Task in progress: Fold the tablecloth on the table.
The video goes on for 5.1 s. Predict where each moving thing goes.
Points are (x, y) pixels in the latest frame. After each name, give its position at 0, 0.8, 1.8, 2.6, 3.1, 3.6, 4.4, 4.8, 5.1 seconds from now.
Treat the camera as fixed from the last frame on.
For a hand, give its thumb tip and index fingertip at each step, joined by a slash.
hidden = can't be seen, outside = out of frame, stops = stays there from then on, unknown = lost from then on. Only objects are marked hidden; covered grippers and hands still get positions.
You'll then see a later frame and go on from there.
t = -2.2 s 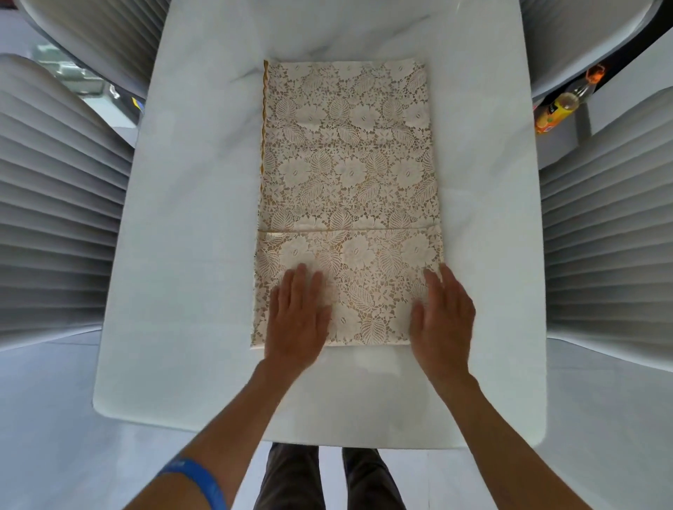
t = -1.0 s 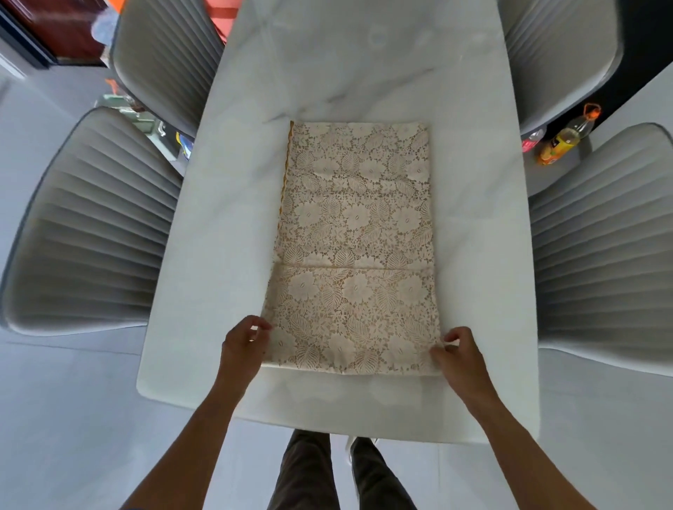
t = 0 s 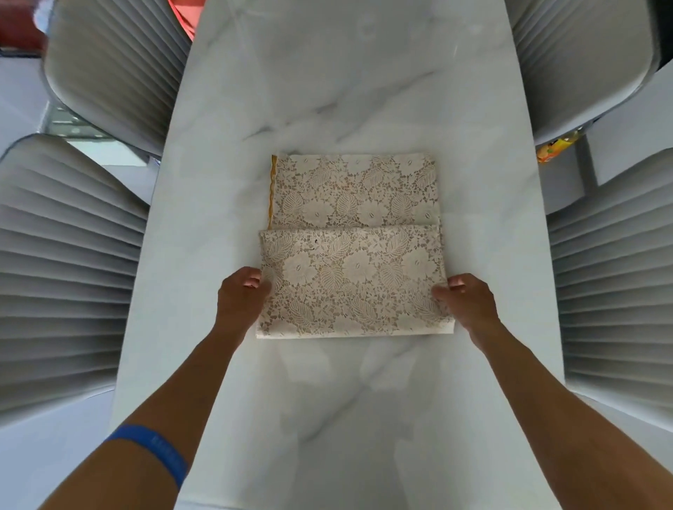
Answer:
cream lace tablecloth: (354, 247) (360, 269) (364, 318) (361, 321) (371, 302) (418, 224) (374, 327) (376, 343) (378, 346)
left hand: (272, 282)/(269, 277) (262, 339)/(260, 337) (295, 392)/(304, 379) (317, 323)/(313, 288) (385, 280)/(384, 197) (341, 306)/(352, 301) (350, 407)/(339, 355) (341, 422)/(362, 377) (330, 441)/(358, 386)
right hand: (433, 290)/(442, 287) (440, 329)/(462, 330) (423, 394)/(423, 397) (428, 329)/(452, 323) (438, 284)/(452, 277) (441, 314)/(434, 313) (423, 399)/(416, 374) (445, 441)/(413, 406) (429, 442)/(416, 424)

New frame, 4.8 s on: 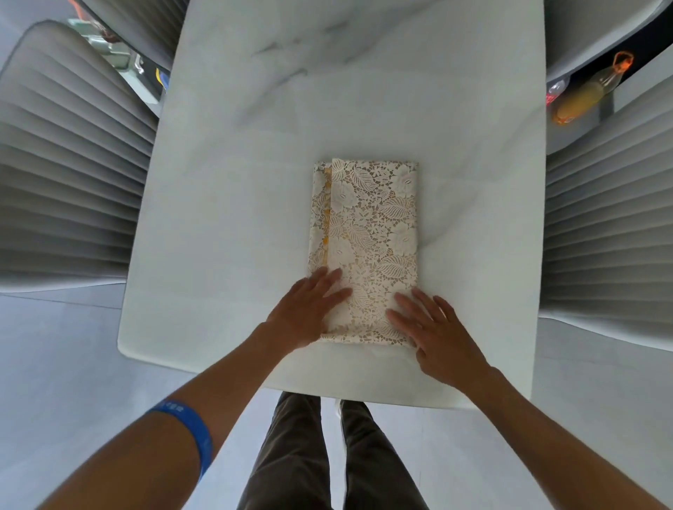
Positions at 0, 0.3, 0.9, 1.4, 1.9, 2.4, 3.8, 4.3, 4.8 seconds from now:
cream lace tablecloth: (364, 250) (365, 251) (367, 230) (364, 224) (363, 222) (364, 223) (362, 192) (355, 191) (355, 192)
left hand: (327, 319)/(348, 281) (315, 333)/(345, 289) (340, 279)/(333, 285) (314, 241)/(308, 266) (315, 238)/(310, 255) (314, 246)/(344, 218) (322, 184)/(315, 200) (343, 220)/(342, 192) (350, 224)/(336, 188)
right hand: (419, 342)/(393, 310) (404, 339)/(394, 322) (403, 275)/(402, 275) (432, 236)/(428, 262) (373, 263)/(375, 236) (395, 285)/(383, 248) (352, 178)/(357, 167) (364, 186)/(367, 165) (357, 188)/(365, 163)

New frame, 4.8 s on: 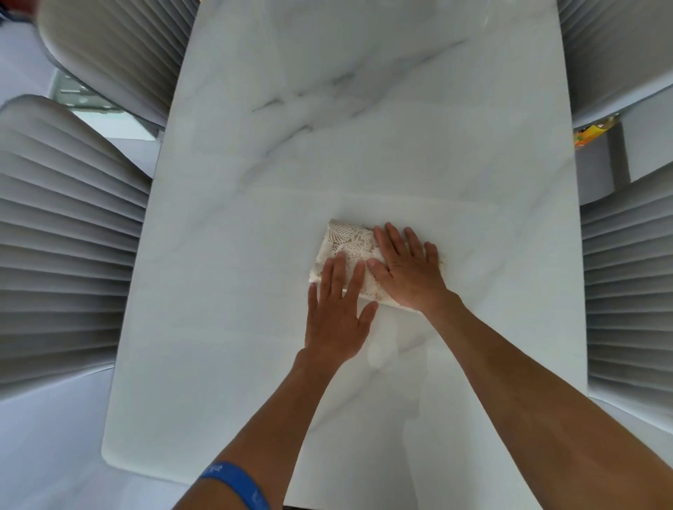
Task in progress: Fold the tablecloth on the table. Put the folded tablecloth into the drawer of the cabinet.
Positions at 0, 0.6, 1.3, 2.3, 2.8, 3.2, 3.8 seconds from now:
cream lace tablecloth: (370, 265) (369, 349) outside hidden outside hidden hidden
left hand: (367, 305)/(349, 263) (368, 367)/(346, 337) outside unknown
right hand: (372, 259)/(379, 228) (363, 347)/(383, 293) outside unknown

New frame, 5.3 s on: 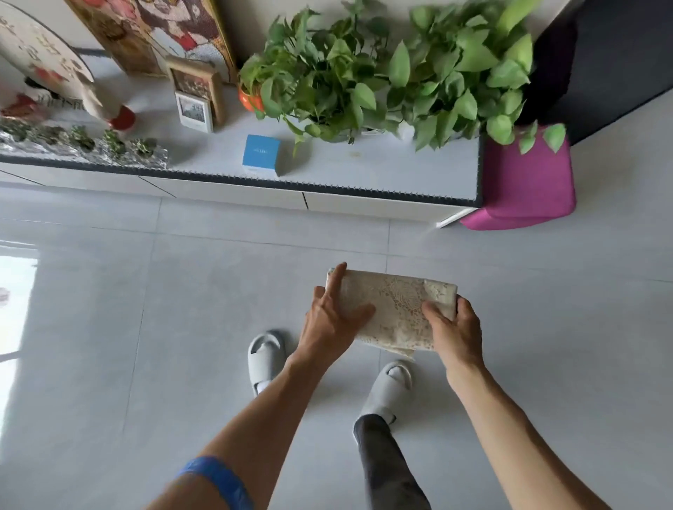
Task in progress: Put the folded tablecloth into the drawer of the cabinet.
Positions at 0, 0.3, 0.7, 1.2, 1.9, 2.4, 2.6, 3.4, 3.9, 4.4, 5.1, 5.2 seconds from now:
cream lace tablecloth: (391, 310) (370, 292) (364, 278) (356, 287) (391, 278) (397, 279) (403, 279) (423, 288) (385, 255) (369, 244) (368, 261) (368, 261)
light grey cabinet drawer: (379, 207) (379, 207) (379, 207) (379, 207) (379, 207) (373, 204) (378, 207) (374, 284) (374, 284) (374, 284) (374, 284) (375, 275)
left hand: (371, 305)/(343, 261) (358, 287)/(338, 258) (357, 280)/(340, 256) (348, 289)/(333, 266) (343, 224)/(346, 220) (349, 224)/(348, 216) (348, 223)/(348, 219) (376, 254)/(361, 253) (354, 233)/(360, 243) (342, 244)/(343, 234) (353, 238)/(358, 235) (355, 231)/(360, 226)
right hand: (424, 302)/(432, 298) (394, 285)/(400, 283) (382, 276)/(387, 274) (369, 284)/(378, 278) (410, 275)/(414, 268) (414, 279)/(419, 270) (421, 278)/(426, 271) (450, 285)/(449, 275) (405, 246)/(406, 238) (391, 247)/(401, 226) (366, 290)/(364, 276) (371, 276)/(371, 264)

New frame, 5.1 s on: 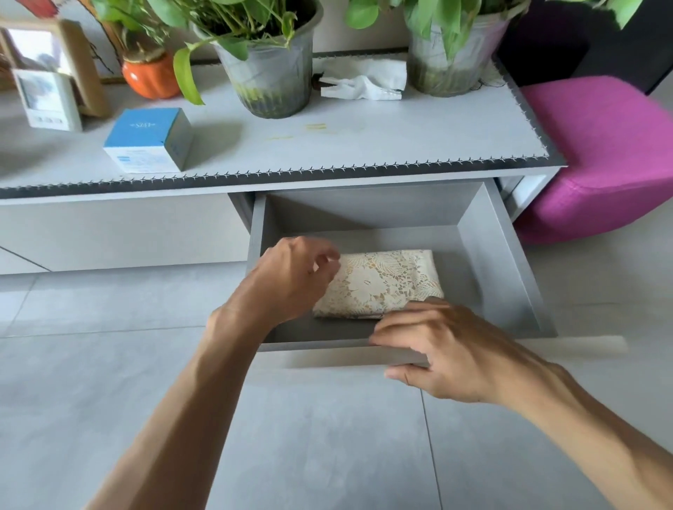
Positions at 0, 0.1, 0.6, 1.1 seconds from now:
light grey cabinet drawer: (402, 358) (399, 338) (389, 265) (377, 218)
left hand: (334, 246)/(343, 243) (331, 218)/(343, 209) (320, 310)/(362, 278) (303, 240)/(330, 215)
right hand: (388, 369)/(376, 336) (390, 333)/(385, 304) (451, 301)/(410, 264) (428, 266)/(404, 213)

